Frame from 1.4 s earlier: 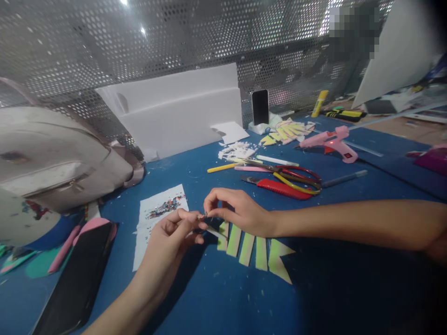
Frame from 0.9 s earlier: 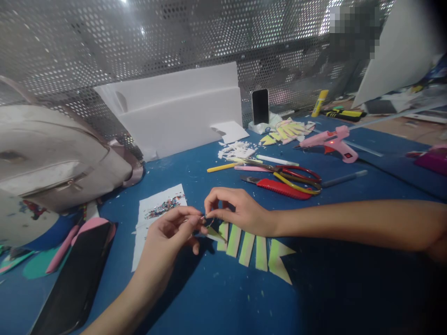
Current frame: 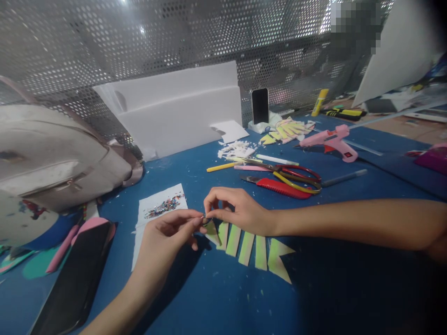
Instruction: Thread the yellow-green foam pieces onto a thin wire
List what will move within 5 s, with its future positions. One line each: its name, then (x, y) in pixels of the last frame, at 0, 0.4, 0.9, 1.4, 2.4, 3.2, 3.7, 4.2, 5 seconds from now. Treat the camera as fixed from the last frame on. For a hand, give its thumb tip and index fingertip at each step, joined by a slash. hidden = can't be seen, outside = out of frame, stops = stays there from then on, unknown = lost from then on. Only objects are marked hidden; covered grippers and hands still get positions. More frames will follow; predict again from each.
left hand: (204, 218)/(203, 218) (203, 217)/(203, 219) (206, 218)/(205, 220) (205, 219)/(205, 221) (204, 220)/(205, 222) (200, 219)/(204, 219) (201, 218)/(203, 220) (201, 216)/(200, 224) (202, 217)/(202, 227)
right hand: (207, 215)/(209, 216) (206, 216)/(208, 216) (207, 216)/(208, 217) (207, 221)/(208, 218) (208, 222)/(208, 218) (206, 223)/(211, 218) (206, 222)/(210, 219) (207, 223)/(210, 220) (206, 228)/(210, 223)

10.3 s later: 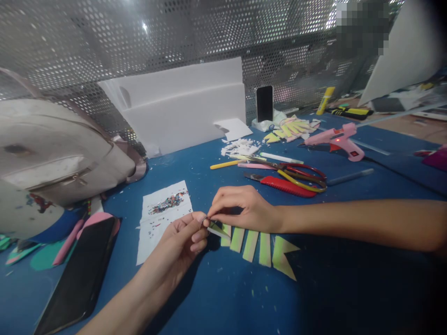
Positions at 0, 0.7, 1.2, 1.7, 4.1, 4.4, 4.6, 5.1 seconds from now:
thin metal wire ring: (212, 221) (214, 220) (213, 217) (212, 215) (208, 214) (200, 213) (204, 213) (207, 214)
left hand: (209, 218)/(206, 225) (208, 216)/(209, 229) (208, 213)/(208, 226) (206, 212)/(208, 224) (199, 210)/(198, 215) (198, 208)/(198, 218) (199, 209)/(199, 217) (199, 210)/(195, 201)
right hand: (215, 219)/(209, 219) (219, 214)/(223, 217) stops

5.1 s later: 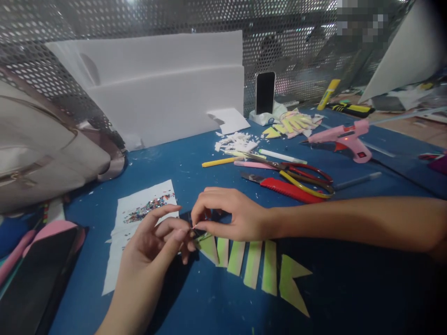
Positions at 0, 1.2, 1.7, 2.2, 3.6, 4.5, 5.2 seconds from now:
yellow-green segmented foam fish: (253, 263) (252, 265) (254, 266) (261, 269) stops
thin metal wire ring: (196, 231) (196, 233) (198, 234) (195, 241) (198, 247) (200, 246) (201, 235)
left hand: (185, 225)/(180, 211) (190, 228)/(186, 221) (192, 231)/(192, 224) (191, 231)/(195, 240) (194, 236)/(193, 251) (193, 234)/(193, 251) (195, 235)/(193, 231)
right hand: (200, 226)/(199, 230) (201, 227)/(200, 229) (199, 228)/(198, 229) (199, 239)/(196, 241) (207, 241)/(218, 247) (208, 239)/(218, 246) (209, 233)/(210, 234)

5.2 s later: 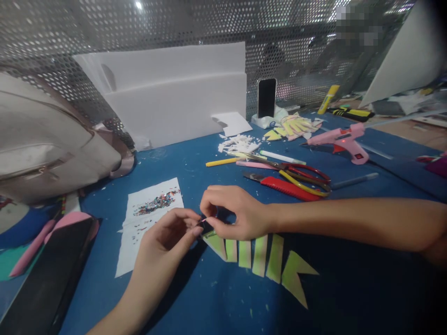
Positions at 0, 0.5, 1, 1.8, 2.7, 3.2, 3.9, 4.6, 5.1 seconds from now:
left hand: (200, 225)/(198, 221) (202, 227)/(202, 231) (201, 227)/(200, 238) (199, 228)/(198, 239) (199, 226)/(198, 237) (199, 226)/(198, 237) (198, 227)/(197, 239) (198, 226)/(197, 237) (196, 223)/(197, 230)
right hand: (213, 222)/(214, 222) (207, 223)/(206, 229) (208, 223)/(210, 228) (210, 222)/(211, 226) (209, 217)/(209, 222) (209, 216)/(211, 221) (209, 215)/(211, 219) (209, 214)/(211, 219) (208, 202)/(203, 206)

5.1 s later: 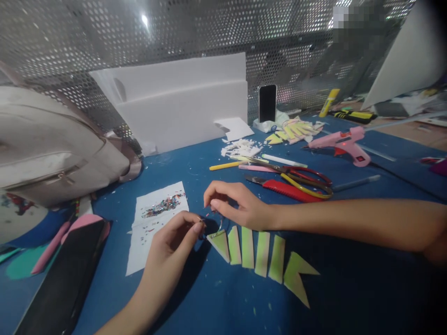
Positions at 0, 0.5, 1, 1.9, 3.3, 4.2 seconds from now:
yellow-green segmented foam fish: (261, 254) (256, 256) (262, 269) (277, 278) (260, 265) (287, 281)
thin metal wire ring: (213, 221) (205, 216) (231, 223) (248, 230) (228, 217) (235, 189)
left hand: (201, 225)/(202, 231) (196, 215)/(197, 210) (216, 216)/(215, 215) (235, 229)/(231, 225) (217, 210)/(214, 209) (219, 189)/(207, 164)
right hand: (212, 205)/(207, 208) (214, 208)/(206, 210) (249, 215)/(238, 218) (250, 222)/(254, 226) (237, 213)/(233, 214) (244, 179)/(234, 180)

